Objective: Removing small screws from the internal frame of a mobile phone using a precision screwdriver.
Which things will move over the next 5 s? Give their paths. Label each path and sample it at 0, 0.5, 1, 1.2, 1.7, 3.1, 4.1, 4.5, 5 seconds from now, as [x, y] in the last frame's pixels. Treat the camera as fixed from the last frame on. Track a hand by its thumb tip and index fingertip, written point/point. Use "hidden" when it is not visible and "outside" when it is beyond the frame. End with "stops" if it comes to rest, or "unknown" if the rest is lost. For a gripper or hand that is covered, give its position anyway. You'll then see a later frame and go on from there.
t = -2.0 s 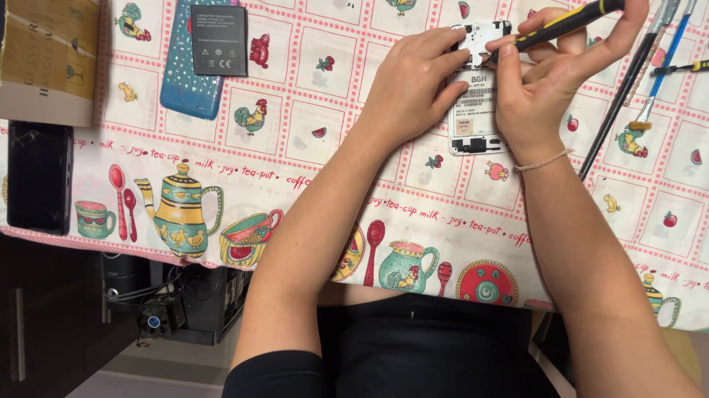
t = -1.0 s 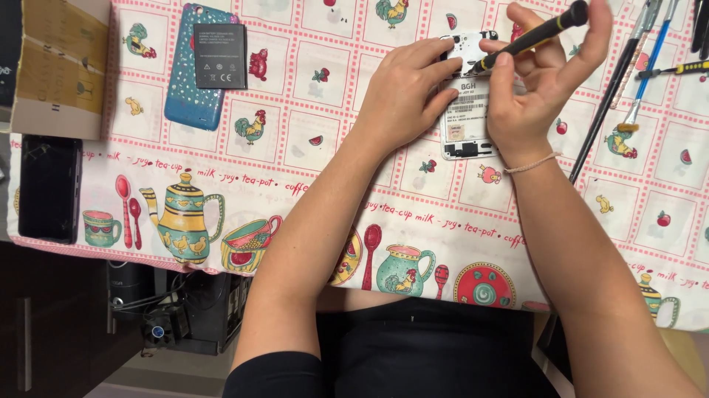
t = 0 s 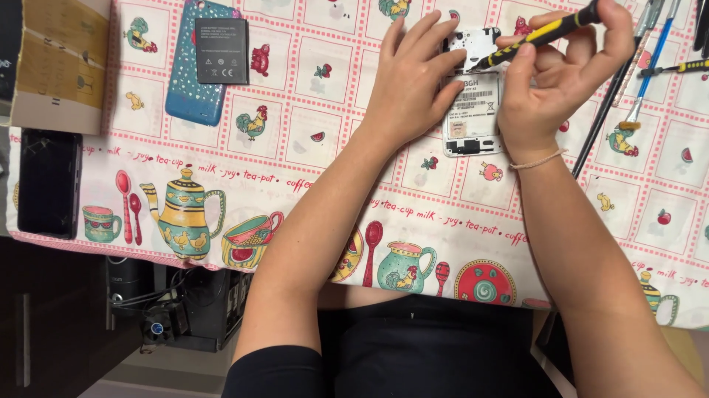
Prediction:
black and yellow precision screwdriver: [535, 39] [544, 42] [577, 32] [578, 34] [581, 33] [591, 24] [564, 30] [534, 34] [554, 13]
left hand: [461, 84]/[461, 62] [463, 84]/[467, 70] [471, 63]/[466, 69] [452, 54]/[453, 68] [468, 58]/[468, 73] [320, 4]/[332, 3] [460, 81]/[460, 33] stops
right hand: [531, 44]/[599, 11] [543, 44]/[608, 17] [571, 39]/[655, 16] [573, 40]/[650, 16] [580, 39]/[659, 16] [588, 18]/outside [565, 12]/outside [549, 16]/outside [559, 8]/outside

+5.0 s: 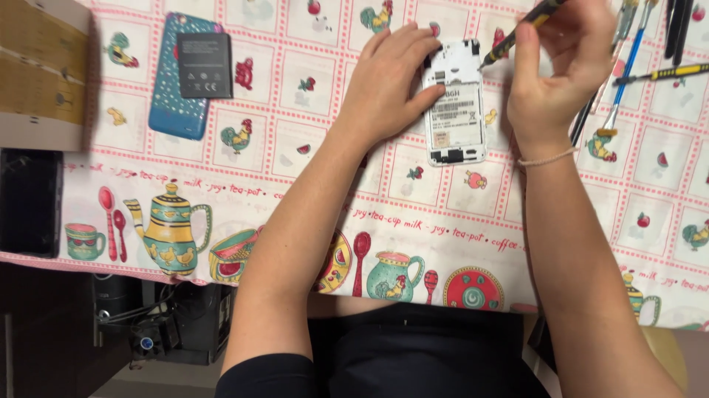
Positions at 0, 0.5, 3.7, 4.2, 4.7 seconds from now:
black and yellow precision screwdriver: [525, 28] [524, 25] [526, 25] [532, 28] [541, 37]
white phone with exposed internal frame: [454, 103] [456, 103] [501, 147] [463, 102] [458, 103]
left hand: [440, 92]/[439, 46] [441, 91]/[439, 44] outside [472, 87]/[468, 41] [472, 92]/[454, 35]
right hand: [530, 22]/[559, 1] [522, 26]/outside [541, 34]/outside [520, 33]/[591, 4] [560, 35]/[610, 13]

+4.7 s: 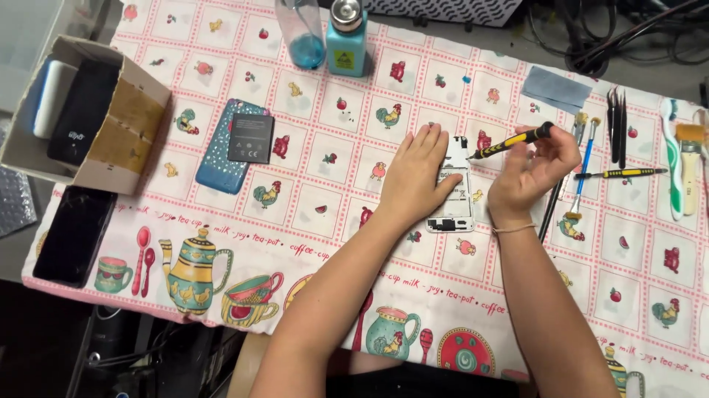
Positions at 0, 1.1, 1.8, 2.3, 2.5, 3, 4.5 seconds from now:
black and yellow precision screwdriver: [511, 143] [514, 144] [512, 144] [513, 140] [513, 139] [497, 146] [474, 166]
white phone with exposed internal frame: [450, 185] [450, 186] [448, 183] [448, 183] [448, 183] [449, 170] [444, 142]
left hand: [461, 177]/[446, 133] [456, 167]/[452, 159] [415, 143]/[417, 145] [342, 127]/[344, 119] [382, 157]/[386, 163] [440, 227]/[424, 151] [449, 198]/[431, 140]
right hand: [524, 143]/[559, 132] [503, 145]/[573, 131] [498, 144]/[571, 132] [497, 141]/[573, 129] [501, 140]/[571, 126] [480, 142]/[540, 133] [459, 170]/[508, 148]

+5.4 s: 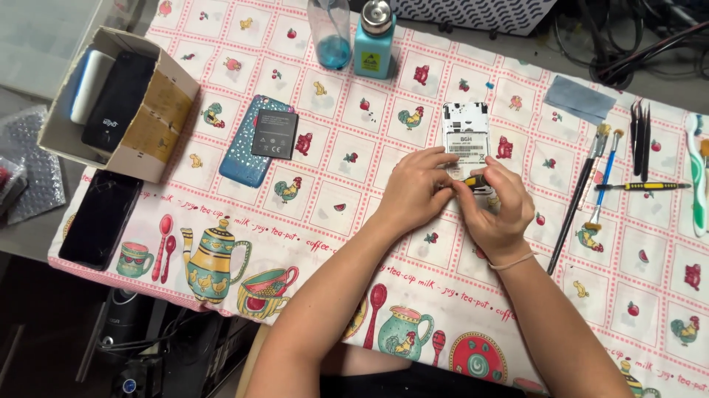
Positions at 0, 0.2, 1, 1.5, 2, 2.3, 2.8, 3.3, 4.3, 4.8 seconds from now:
black and yellow precision screwdriver: [474, 180] [472, 176] [471, 184] [471, 181] [469, 170] [476, 177] [475, 186] [473, 180] [479, 184] [490, 177]
left hand: [450, 190]/[451, 188] [448, 189]/[448, 187] [447, 192]/[447, 188] [450, 190]/[454, 179] [448, 190]/[452, 178] [449, 191]/[454, 178] [449, 191]/[455, 178] [449, 190]/[454, 177] [451, 198]/[455, 177] [452, 202]/[452, 156]
right hand: [456, 180]/[489, 166] [462, 182]/[489, 165] [458, 190]/[485, 175] [465, 179]/[492, 170] [468, 174]/[487, 156] [470, 176]/[497, 164] [470, 184]/[492, 178] [475, 182]/[496, 174] [469, 184]/[506, 174] [486, 174]/[524, 166]

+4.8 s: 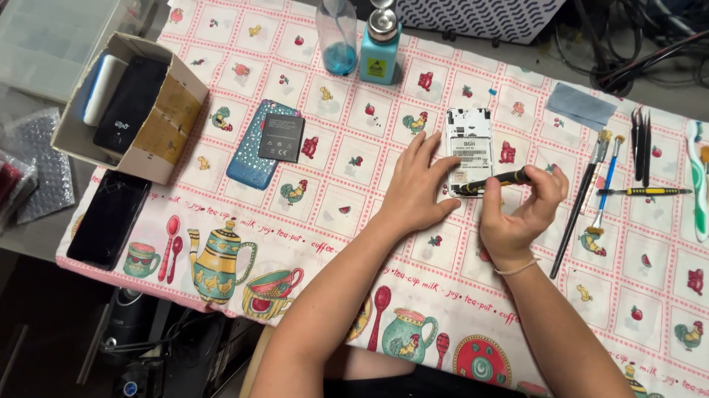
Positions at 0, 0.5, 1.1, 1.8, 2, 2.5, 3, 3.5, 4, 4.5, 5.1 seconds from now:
left hand: [457, 206]/[457, 160] [458, 206]/[457, 163] [459, 206]/[458, 166] [456, 203]/[458, 175] [456, 203]/[458, 175] [457, 204]/[459, 175] [454, 195]/[456, 191] stops
right hand: [492, 178]/[529, 171] [495, 183]/[533, 169] [487, 178]/[553, 159] [488, 176]/[552, 159] [484, 177]/[545, 158] [485, 184]/[522, 155] [484, 188]/[524, 171] [486, 183]/[525, 171] [489, 184]/[531, 178] [486, 186]/[529, 172] [481, 189]/[529, 186]

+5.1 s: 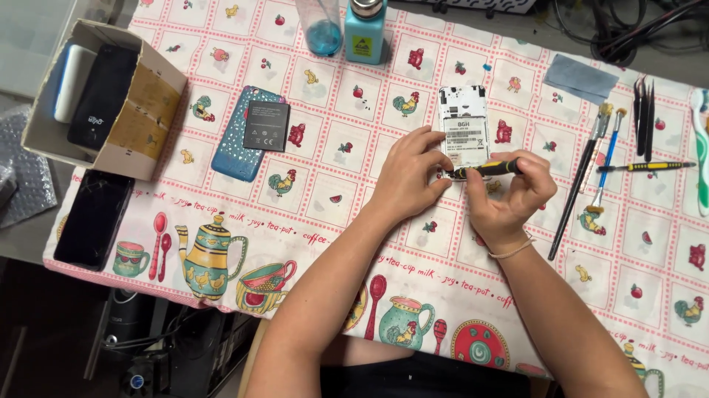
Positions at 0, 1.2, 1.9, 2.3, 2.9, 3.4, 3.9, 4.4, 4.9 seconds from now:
black and yellow precision screwdriver: [485, 169] [499, 152] [486, 162] [482, 166] [490, 165] [484, 169] [485, 164] [493, 158] [506, 157]
right hand: [474, 169]/[524, 163] [476, 157]/[547, 135] [480, 162]/[523, 143] [476, 167]/[512, 157] [488, 165]/[532, 159] [488, 168]/[518, 164] [498, 174]/[521, 155] [486, 164]/[529, 151] [502, 159]/[556, 149]

